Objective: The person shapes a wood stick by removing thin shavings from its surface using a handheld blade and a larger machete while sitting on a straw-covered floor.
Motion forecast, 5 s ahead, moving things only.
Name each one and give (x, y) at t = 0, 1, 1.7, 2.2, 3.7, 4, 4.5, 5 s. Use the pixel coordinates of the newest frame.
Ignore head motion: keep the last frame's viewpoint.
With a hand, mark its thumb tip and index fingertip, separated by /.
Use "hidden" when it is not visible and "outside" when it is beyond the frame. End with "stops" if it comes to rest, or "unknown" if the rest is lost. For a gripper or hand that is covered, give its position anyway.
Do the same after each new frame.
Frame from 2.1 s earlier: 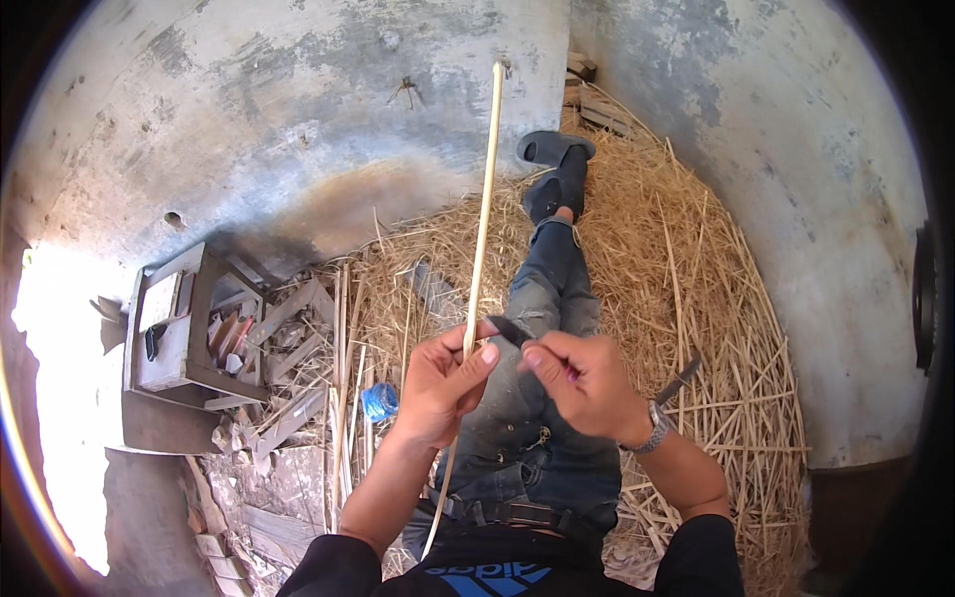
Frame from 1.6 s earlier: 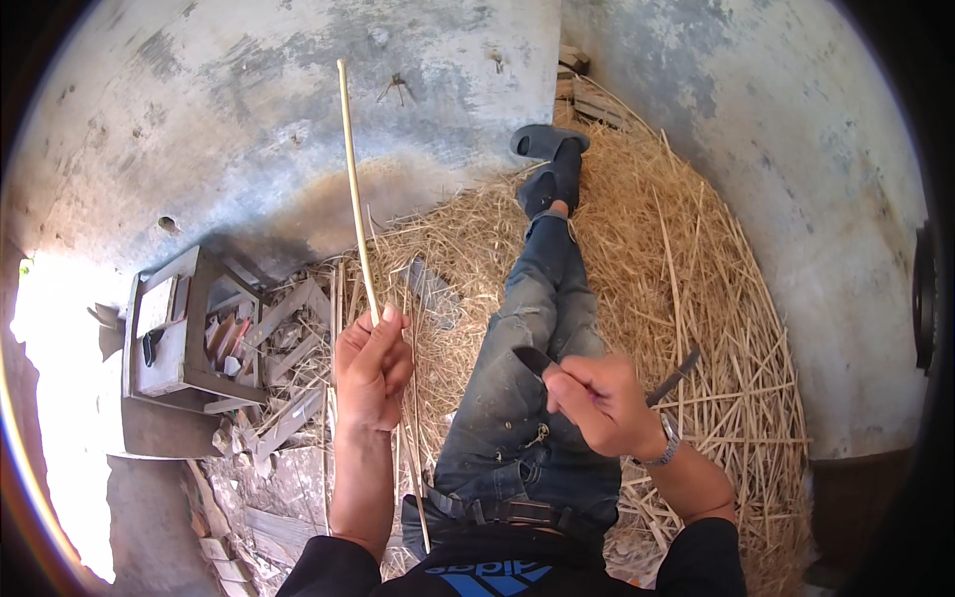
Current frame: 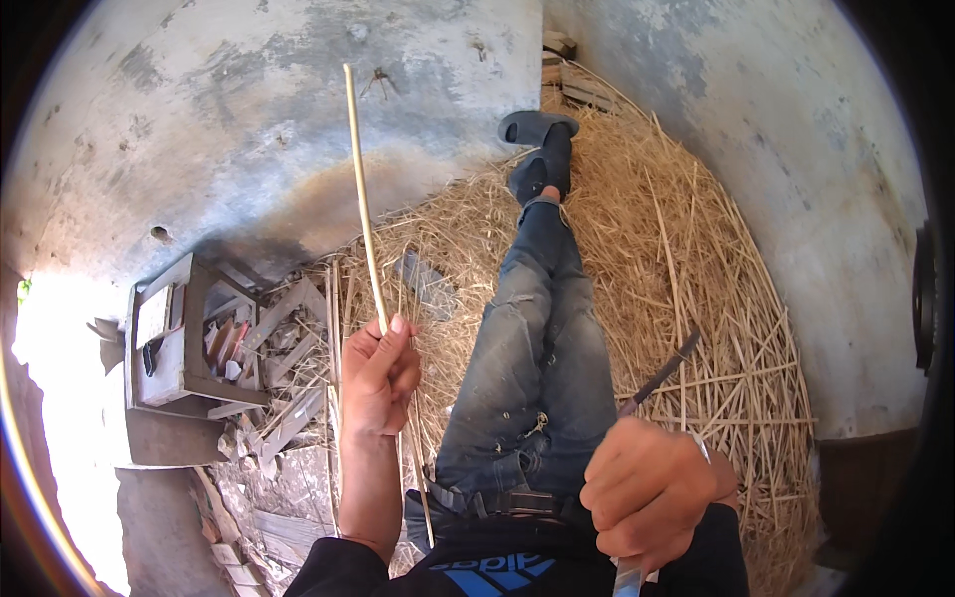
long pale wood stick: (382, 316) (436, 316) (488, 331) (485, 336) (470, 335) (471, 327) (473, 331) (484, 336)
small knife with pink handle: (628, 575) (574, 344) (565, 283) (527, 310) (493, 329) (541, 301) (522, 323) (522, 321)
left hand: (391, 319)/(408, 331) (421, 336)/(459, 341) (477, 366)/(496, 344) (485, 362)/(496, 345) (473, 340)/(485, 327) (468, 342)/(485, 318) (470, 347)/(468, 306) (491, 359)/(483, 319)
right hand: (610, 565)/(604, 534) (564, 340)/(561, 372) (557, 271)/(563, 292) (516, 317)/(529, 324) (482, 331)/(483, 332) (520, 303)/(518, 326) (484, 338)/(487, 327) (489, 337)/(500, 332)

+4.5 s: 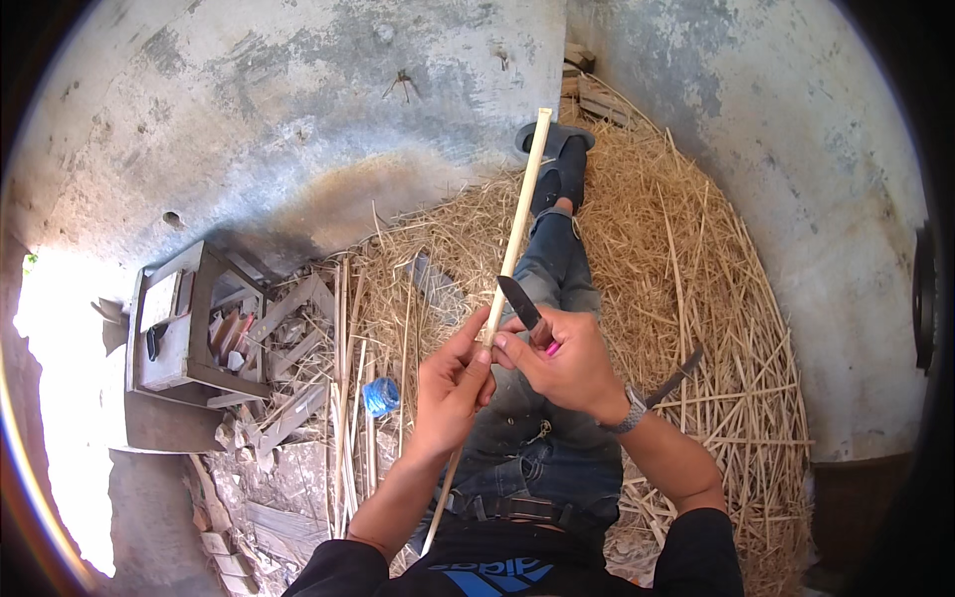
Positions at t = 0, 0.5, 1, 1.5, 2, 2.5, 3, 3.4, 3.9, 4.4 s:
long pale wood stick: (489, 334) (500, 340) (512, 359) (496, 370) (493, 365) (485, 351) (480, 365) (476, 362) (484, 359) (499, 349)
small knife with pink handle: (539, 330) (539, 328) (609, 260) (645, 225) (620, 218) (524, 337) (582, 246) (571, 256) (582, 263) (573, 296)
left hand: (486, 350)/(485, 310) (505, 363)/(499, 324) (503, 386)/(508, 347) (487, 396)/(495, 362) (483, 388)/(490, 364) (478, 376)/(487, 362) (489, 370)/(490, 348) (482, 369)/(481, 354) (489, 363)/(484, 347) (497, 366)/(500, 346)
right hand: (501, 342)/(504, 331) (505, 341)/(517, 337) (563, 247)/(567, 252) (645, 199)/(622, 221) (601, 218)/(603, 237) (524, 318)/(532, 325) (575, 255)/(562, 261) (554, 269)/(554, 272) (572, 264)/(578, 281) (547, 290)/(552, 296)

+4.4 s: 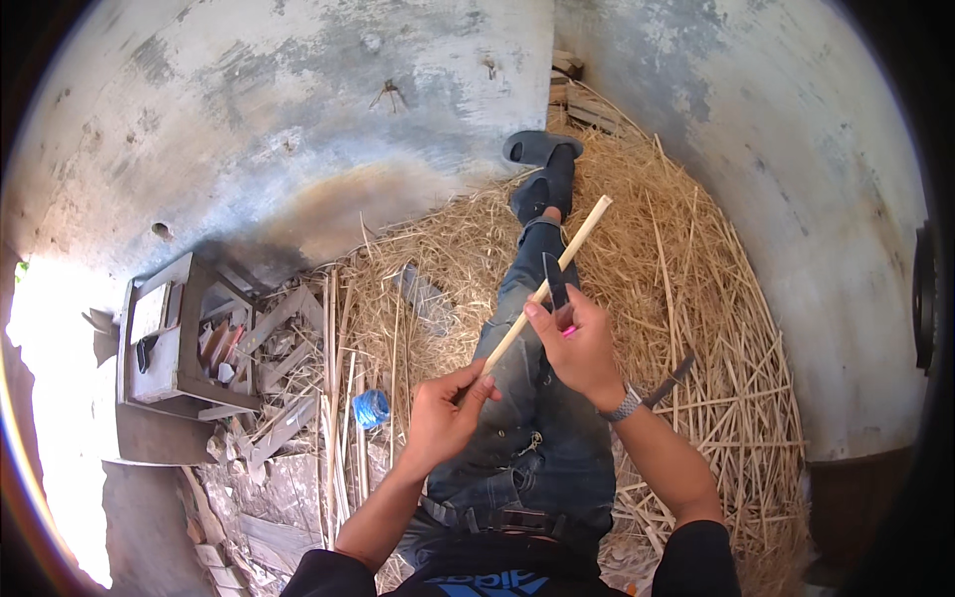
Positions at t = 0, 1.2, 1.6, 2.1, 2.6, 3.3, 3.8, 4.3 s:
long pale wood stick: (489, 364) (508, 369) (495, 365) (479, 374) (433, 361) (428, 349) (421, 356) (363, 349)
small knife with pink handle: (564, 310) (568, 332) (619, 348) (595, 342) (636, 415) hidden hidden hidden
large dark machete: (661, 391) (661, 391) (661, 391) (661, 391) (661, 391) (666, 406) (669, 406) (672, 411)
left hand: (487, 381)/(490, 361) (482, 400)/(487, 395) (479, 392)/(483, 390) (473, 388)/(476, 383) (426, 382)/(423, 375) (419, 380)/(418, 371) (414, 390)/(413, 380) (360, 368)/(366, 364)
right hand: (537, 305)/(543, 311) (545, 323)/(544, 328) (619, 325)/(605, 327) (604, 327)/(585, 330) (644, 398)/(644, 402) (617, 424)/(630, 427) (605, 428)/(635, 424) (620, 430)/(633, 430)

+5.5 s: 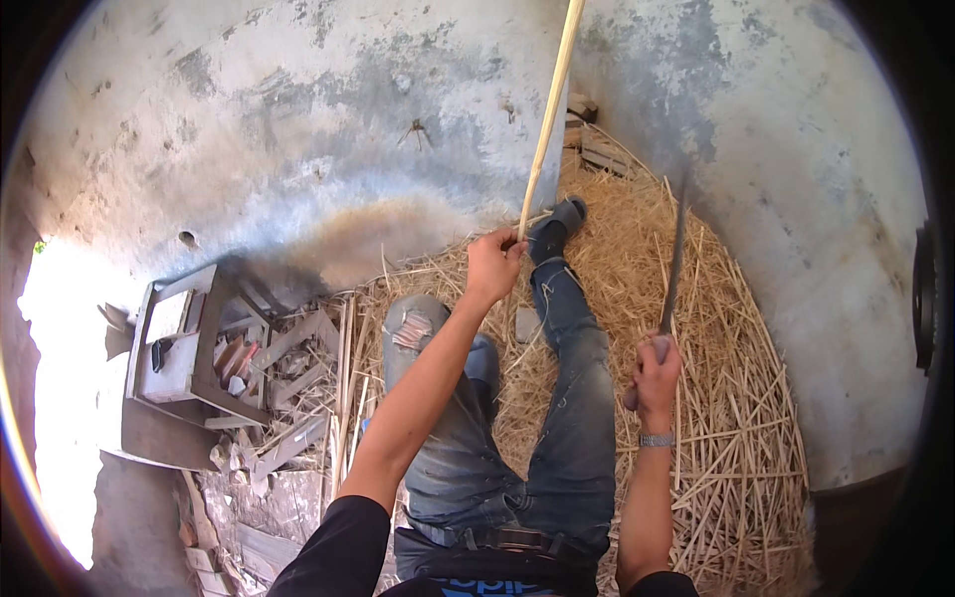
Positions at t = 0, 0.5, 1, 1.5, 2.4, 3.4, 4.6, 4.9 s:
long pale wood stick: (533, 179) (525, 163) (557, 176) (549, 163) (548, 205) (522, 143) (513, 128) (517, 151)
large dark machete: (670, 291) (609, 214) (600, 166) (592, 166) (615, 236) (591, 306) (616, 282) (608, 287)
left hand: (521, 244)/(520, 241) (533, 245)/(531, 241) (543, 263)/(545, 258) (521, 157)/(504, 111) (545, 53)/(573, 95) (486, 43)/(538, 79) outside outside
right hand: (645, 347)/(651, 340) (579, 306)/(590, 297) (553, 240)/(575, 228) (541, 242)/(561, 236) (592, 315)/(576, 308) (528, 410)/(529, 392) (581, 379)/(575, 350) (585, 380)/(578, 348)

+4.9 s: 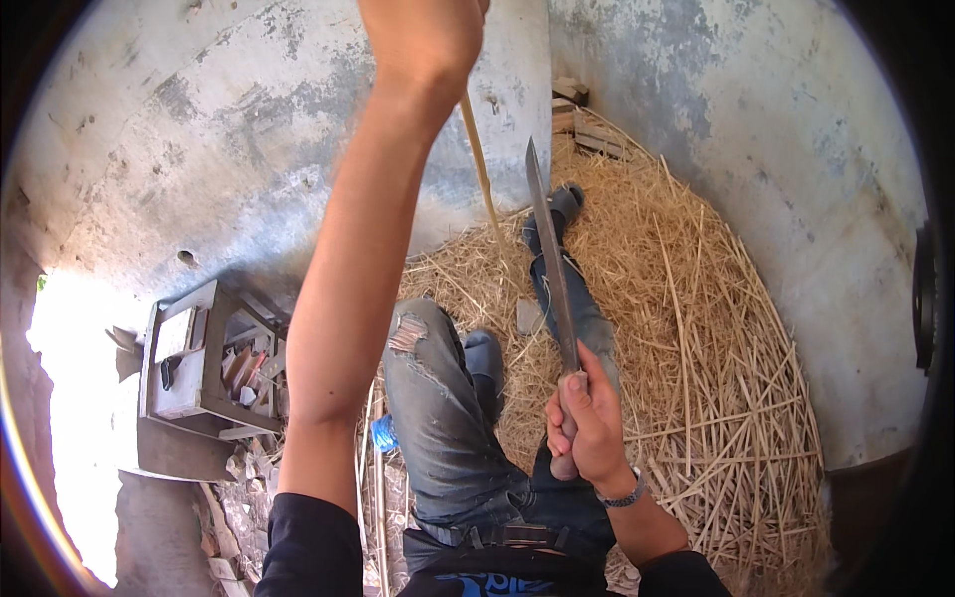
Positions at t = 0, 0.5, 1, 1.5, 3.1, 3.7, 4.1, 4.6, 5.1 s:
long pale wood stick: (476, 149) (503, 163) (474, 163) (514, 177) (519, 177) (509, 183) (510, 197) (540, 214) (542, 163)
large dark machete: (558, 298) (623, 268) (548, 328) (609, 311) (733, 270) (580, 327) (637, 303) (609, 326) (722, 280)
left hand: outside outside outside/(399, 3) outside/(416, 7) outside/(424, 10) outside/(393, 53) (352, 71)/(360, 78) (482, 84)/(406, 71) outside
right hand: (576, 377)/(571, 343) (619, 390)/(621, 321) (595, 385)/(584, 342) (649, 360)/(625, 343) (715, 355)/(689, 383) (638, 384)/(614, 347) (679, 352)/(639, 322) (675, 375)/(638, 367) (725, 361)/(682, 321)

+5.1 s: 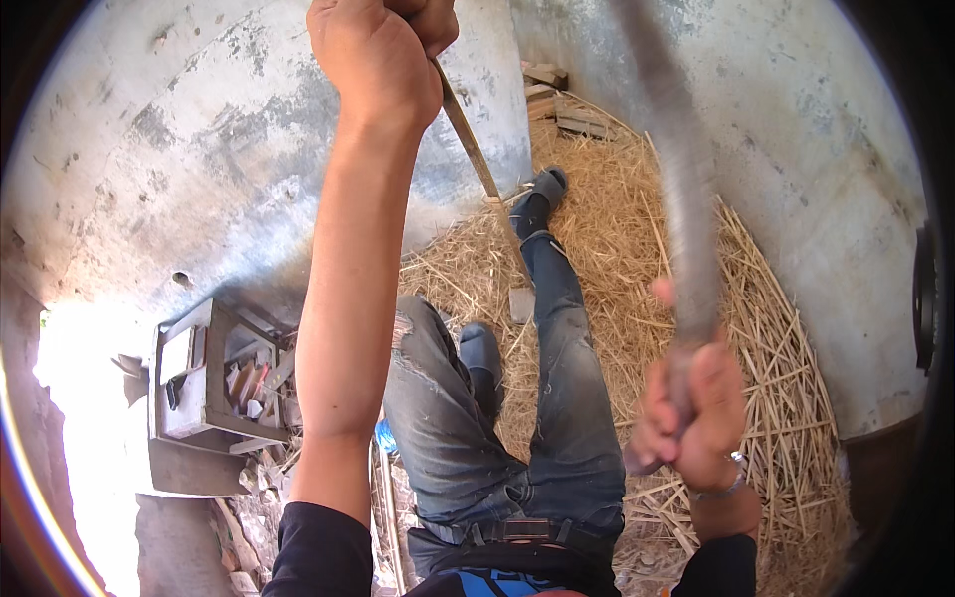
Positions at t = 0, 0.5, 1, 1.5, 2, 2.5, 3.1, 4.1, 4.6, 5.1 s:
long pale wood stick: (470, 146) (455, 169) (442, 157) (446, 167) (477, 169) (469, 167) (378, 244) (373, 261) (329, 255) (313, 280)
large dark machete: (692, 246) (564, 297) (632, 265) (702, 226) (569, 307) (560, 320) (554, 200) (542, 198) (518, 253) (484, 291)
left hand: outside outside/(332, 22) outside/(329, 23) outside/(343, 5) outside/(399, 8) (237, 37)/(357, 34) (135, 271)/(232, 180) (139, 325)/(214, 228) (141, 233)/(208, 144) (142, 239)/(211, 270)
right hand: (702, 334)/(654, 294) (639, 361)/(600, 336) (669, 337)/(634, 314) (683, 338)/(639, 308) (639, 365)/(614, 333) (593, 371)/(568, 356) (499, 320)/(528, 276) (515, 302)/(528, 266) (534, 310)/(524, 320) (503, 348)/(501, 352)

